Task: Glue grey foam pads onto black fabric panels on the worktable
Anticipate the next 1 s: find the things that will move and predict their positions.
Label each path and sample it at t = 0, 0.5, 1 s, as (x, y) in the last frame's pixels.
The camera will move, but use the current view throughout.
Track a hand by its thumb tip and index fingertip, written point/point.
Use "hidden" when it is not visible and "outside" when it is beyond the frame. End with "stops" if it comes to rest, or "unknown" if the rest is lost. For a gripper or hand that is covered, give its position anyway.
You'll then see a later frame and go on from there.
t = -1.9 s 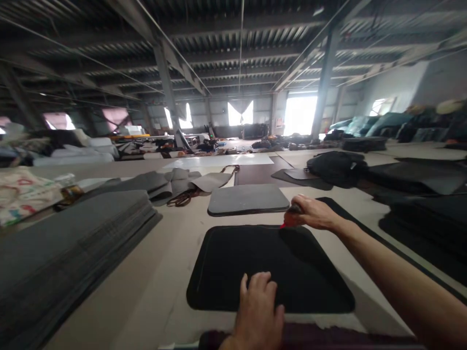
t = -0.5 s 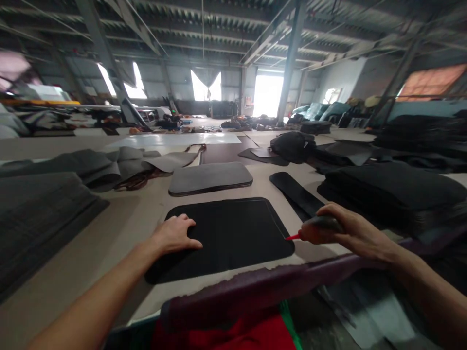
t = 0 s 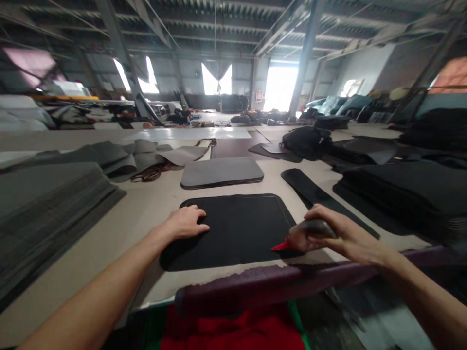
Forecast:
glue bottle with red nozzle: (305, 236) (231, 233) (191, 235)
left hand: (208, 227)/(204, 216) (189, 218)/(200, 210) (194, 218)/(201, 212)
right hand: (309, 238)/(307, 227) (236, 234)/(233, 227) (204, 235)/(195, 229)

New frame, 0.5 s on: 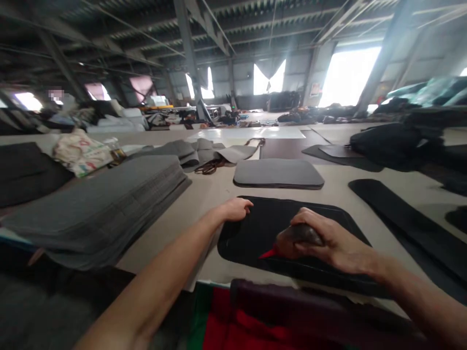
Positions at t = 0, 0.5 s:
glue bottle with red nozzle: (295, 241) (252, 231)
right hand: (300, 243)/(298, 235) (264, 234)/(256, 226)

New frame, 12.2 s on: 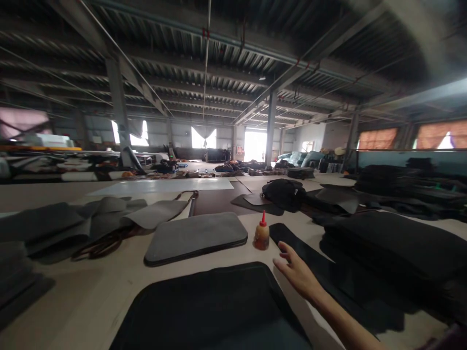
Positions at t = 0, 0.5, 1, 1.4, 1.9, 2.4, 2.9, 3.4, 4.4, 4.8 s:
glue bottle with red nozzle: (262, 234) (263, 232) (245, 258) (211, 305) outside outside outside outside outside outside
right hand: (276, 259)/(279, 244) (256, 238)/(264, 230) unknown

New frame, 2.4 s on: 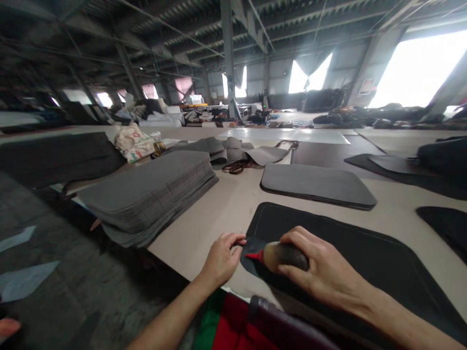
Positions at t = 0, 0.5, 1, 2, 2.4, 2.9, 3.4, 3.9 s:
glue bottle with red nozzle: (280, 257) (274, 254) (270, 253) (286, 252) (271, 249) (275, 250) (315, 261) (414, 301)
right hand: (288, 265)/(282, 252) (283, 260)/(279, 253) (277, 257)/(276, 251) (292, 257)/(291, 249) (278, 250)/(278, 243) (279, 252)/(280, 246) (324, 268)/(322, 258) (436, 312)/(425, 303)

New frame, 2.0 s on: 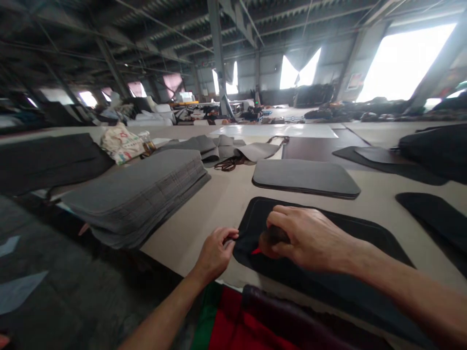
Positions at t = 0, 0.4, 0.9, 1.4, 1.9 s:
glue bottle with red nozzle: (272, 241) (259, 240) (262, 240) (298, 248) (380, 275)
right hand: (278, 246)/(278, 239) (266, 241)/(266, 234) (266, 242)/(267, 236) (308, 253)/(305, 245) (403, 284)/(394, 277)

